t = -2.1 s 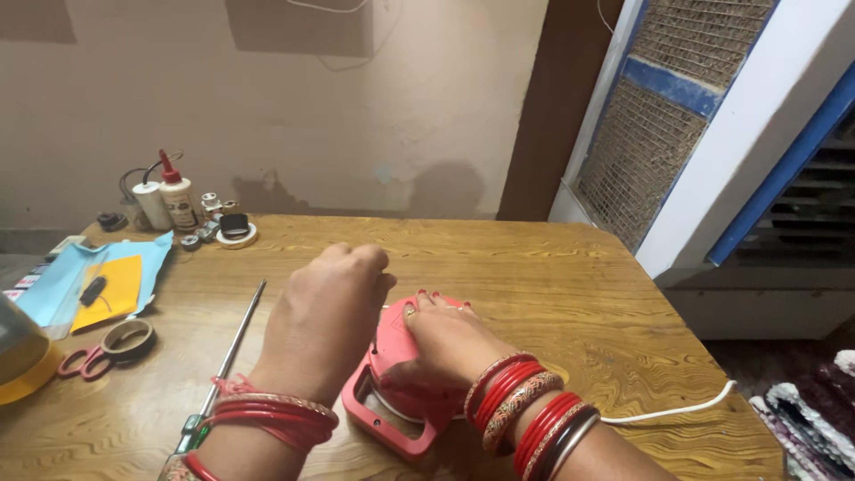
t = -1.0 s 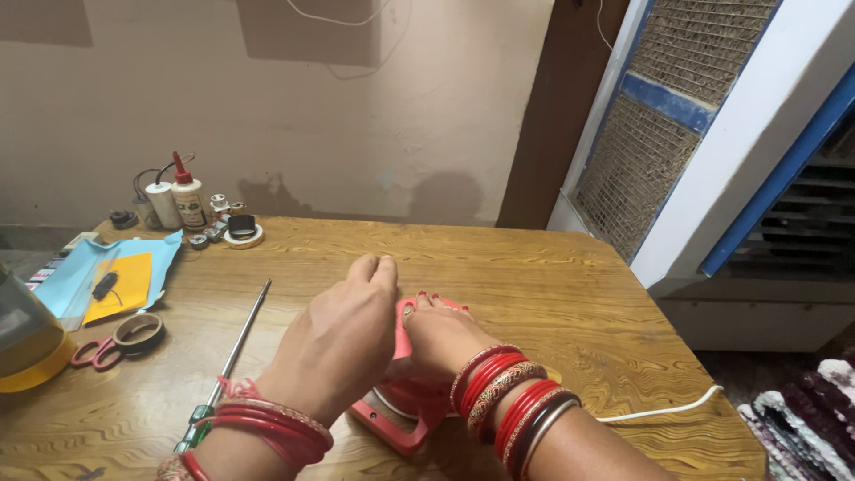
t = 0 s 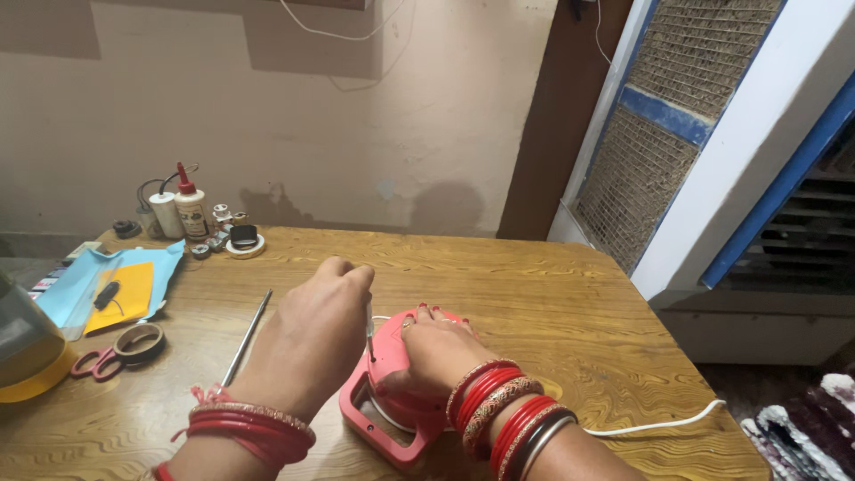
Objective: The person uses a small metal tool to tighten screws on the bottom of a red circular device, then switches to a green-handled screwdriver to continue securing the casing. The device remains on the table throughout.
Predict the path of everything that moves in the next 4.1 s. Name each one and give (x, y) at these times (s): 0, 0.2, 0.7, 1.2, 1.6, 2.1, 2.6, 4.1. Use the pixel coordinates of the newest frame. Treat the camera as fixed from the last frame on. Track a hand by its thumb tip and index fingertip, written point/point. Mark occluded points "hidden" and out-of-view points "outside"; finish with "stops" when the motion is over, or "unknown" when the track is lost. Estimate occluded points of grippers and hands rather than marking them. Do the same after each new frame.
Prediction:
left hand: (356, 301)/(357, 290) (385, 296)/(379, 288) (392, 287)/(371, 279) (383, 306)/(375, 290) (381, 306)/(385, 289) (388, 293)/(363, 291) (391, 295)/(376, 267) (390, 327)/(388, 269)

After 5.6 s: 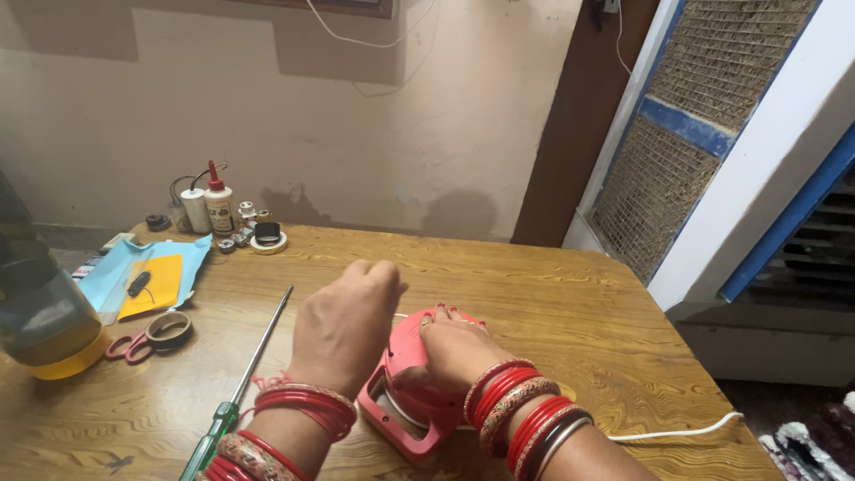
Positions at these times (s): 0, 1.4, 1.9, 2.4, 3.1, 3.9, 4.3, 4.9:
left hand: (405, 284)/(387, 284) (415, 322)/(412, 296) (427, 329)/(412, 310) (415, 306)/(412, 289) (407, 330)/(391, 263) (406, 306)/(384, 281) (414, 309)/(399, 301) (419, 309)/(404, 296)
right hand: (399, 384)/(438, 336) (389, 380)/(411, 344) (386, 384)/(409, 348) (397, 385)/(423, 337) (394, 380)/(429, 347) (394, 383)/(427, 339) (392, 387)/(425, 329) (392, 377)/(424, 329)

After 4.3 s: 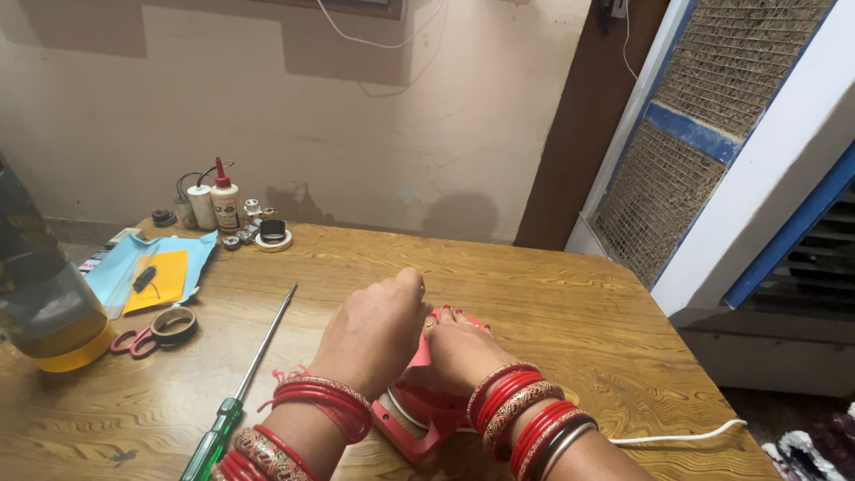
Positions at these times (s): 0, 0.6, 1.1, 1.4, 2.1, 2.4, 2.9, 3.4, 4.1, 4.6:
small clear tester screwdriver: hidden hidden (395, 299) (381, 301) (376, 279) (364, 289) (330, 301) (336, 323) (341, 346) (309, 377)
left hand: (421, 309)/(406, 301) (426, 309)/(410, 295) (411, 303)/(384, 301) (407, 285)/(369, 290) (392, 261)/(365, 277) (380, 281)/(360, 288) (319, 274)/(309, 285) (331, 306)/(326, 288) (328, 355)/(333, 350) (389, 319)/(360, 289)
right hand: (397, 387)/(430, 329) (397, 376)/(429, 329) (402, 375)/(439, 344) (406, 377)/(440, 341) (404, 378)/(427, 313) (405, 390)/(425, 317) (403, 407)/(442, 325) (453, 346)/(490, 309) (445, 343)/(479, 316) (473, 317)/(485, 309)

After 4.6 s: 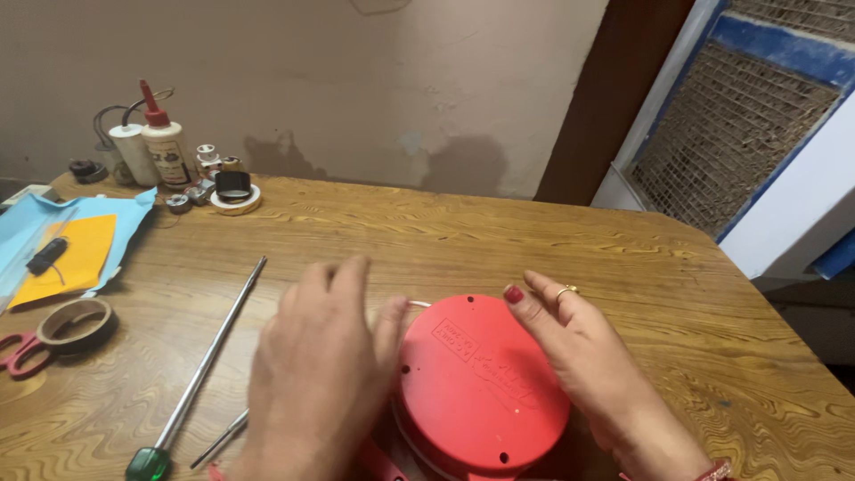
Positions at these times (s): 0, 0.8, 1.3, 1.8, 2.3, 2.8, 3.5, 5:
red round extension cord reel: (478, 383) (480, 375) (477, 371) (477, 369) (475, 368) (474, 369) (474, 366) (476, 374)
left hand: (402, 300)/(359, 256) (583, 463)/(492, 288) (556, 452)/(497, 299) (553, 451)/(491, 305) (554, 455)/(493, 301) (577, 462)/(495, 292) (577, 462)/(498, 293) (410, 365)/(364, 319)
right hand: (519, 295)/(526, 281) (565, 273)/(522, 287) (614, 259)/(528, 278) (615, 258)/(528, 278) (574, 271)/(524, 279) (530, 297)/(515, 282) (524, 303)/(512, 285) (527, 306)/(525, 282)

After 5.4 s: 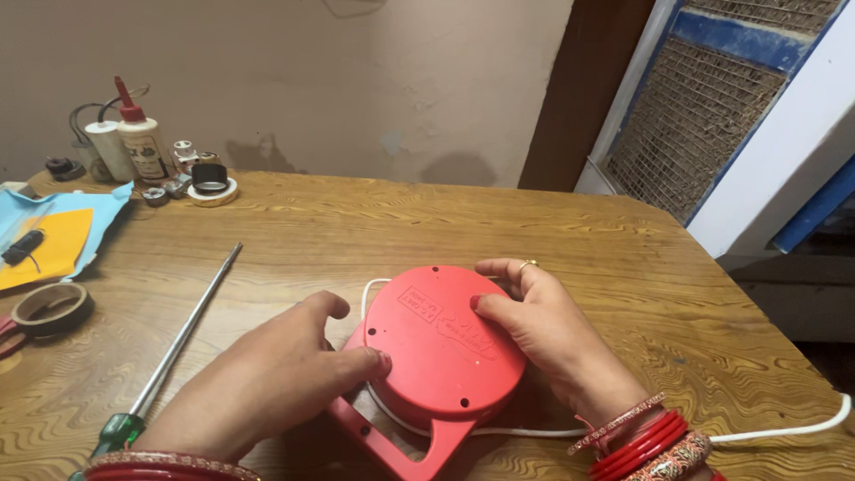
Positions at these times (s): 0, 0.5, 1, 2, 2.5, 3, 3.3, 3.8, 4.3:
red round extension cord reel: (437, 350) (448, 349) (436, 351) (445, 347) (454, 346) (456, 350) (461, 350) (454, 343) (449, 340)
white power cord: (561, 433) (561, 433) (561, 433) (561, 433) (561, 433) (620, 431) (679, 476) (710, 456) (634, 425)
left hand: (377, 365)/(326, 313) (375, 340)/(337, 289) (372, 316)/(335, 268) (424, 350)/(355, 262) (486, 395)/(417, 296) (490, 392)/(422, 298) (501, 392)/(427, 293) (492, 395)/(432, 297) (503, 367)/(466, 307)
right hand: (477, 297)/(475, 269) (482, 296)/(488, 284) (477, 306)/(487, 298) (494, 273)/(481, 283) (604, 321)/(626, 292) (809, 373)/(810, 355) (836, 306)/(817, 278) (636, 267)/(606, 243) (579, 272)/(553, 245)

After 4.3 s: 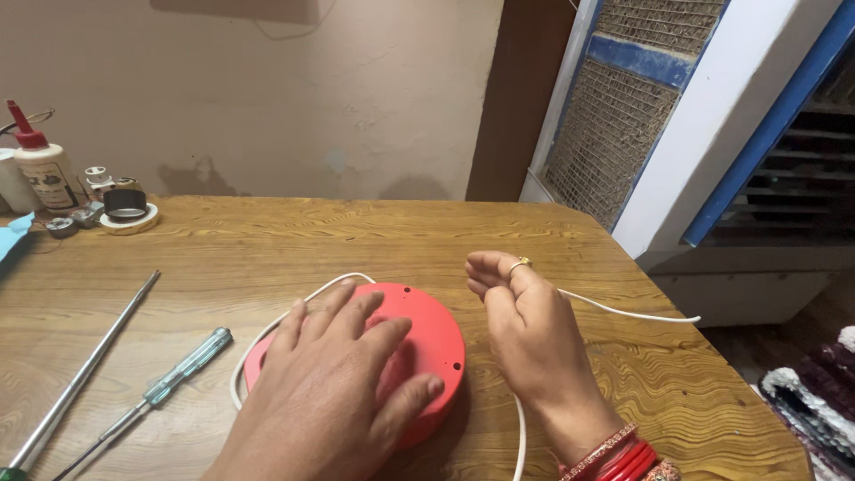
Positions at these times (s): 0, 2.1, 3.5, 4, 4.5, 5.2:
red round extension cord reel: (377, 361) (353, 375) (353, 375) (353, 375) (357, 377) (363, 380)
white power cord: (521, 434) (73, 420) outside outside (200, 463) (292, 303)
left hand: (430, 384)/(395, 327) (36, 336)/(10, 308) (127, 409)/(87, 428) (164, 475)/outside (189, 407)/(169, 411) (276, 364)/(260, 363)
right hand: (502, 285)/(479, 259) outside unknown

